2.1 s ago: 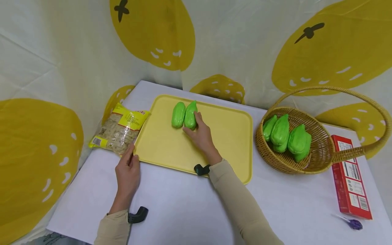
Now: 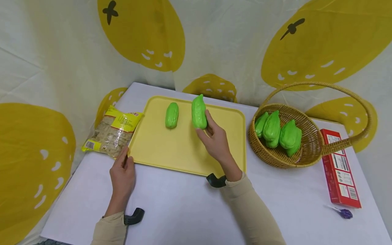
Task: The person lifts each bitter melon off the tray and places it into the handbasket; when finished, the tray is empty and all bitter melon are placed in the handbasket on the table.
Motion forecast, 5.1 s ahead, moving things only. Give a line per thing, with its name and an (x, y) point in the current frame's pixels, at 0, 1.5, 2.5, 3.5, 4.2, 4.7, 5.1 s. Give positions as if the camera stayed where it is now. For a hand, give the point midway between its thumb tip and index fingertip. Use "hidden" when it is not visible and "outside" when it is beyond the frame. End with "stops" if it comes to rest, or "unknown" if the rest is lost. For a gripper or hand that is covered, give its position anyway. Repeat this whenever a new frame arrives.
green bitter melon: (199, 112) (245, 121) (291, 127) (308, 132) (305, 134) stops
right hand: (205, 119) (252, 131) (299, 132) (314, 133) (312, 136) (317, 135) (318, 133)

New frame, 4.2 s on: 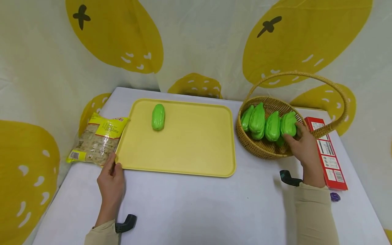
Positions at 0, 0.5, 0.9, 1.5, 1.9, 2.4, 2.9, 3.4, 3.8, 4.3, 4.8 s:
right hand: (296, 126) (300, 125) (301, 123) (289, 120) (262, 120) (243, 120) (228, 121) (211, 122) (194, 122) (178, 117) (167, 114)

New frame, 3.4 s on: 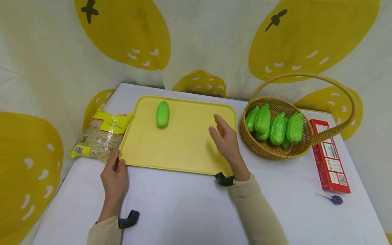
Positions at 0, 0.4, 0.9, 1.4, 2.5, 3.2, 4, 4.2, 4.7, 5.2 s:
green bitter melon: (162, 115) (162, 115) (162, 115) (162, 115) (162, 114) (161, 115) (162, 119) (167, 119) (181, 120) (192, 122)
right hand: (217, 121) (200, 121) (184, 115) (171, 112) (164, 112) (162, 113) (164, 119) (168, 120) (184, 122) (195, 125)

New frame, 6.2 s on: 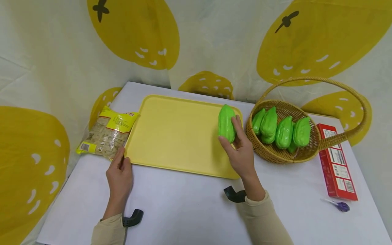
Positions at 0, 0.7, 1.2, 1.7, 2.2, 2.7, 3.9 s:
green bitter melon: (227, 124) (253, 123) (269, 124) (281, 125) (286, 127) stops
right hand: (231, 128) (258, 128) (275, 126) (287, 125) (292, 124) stops

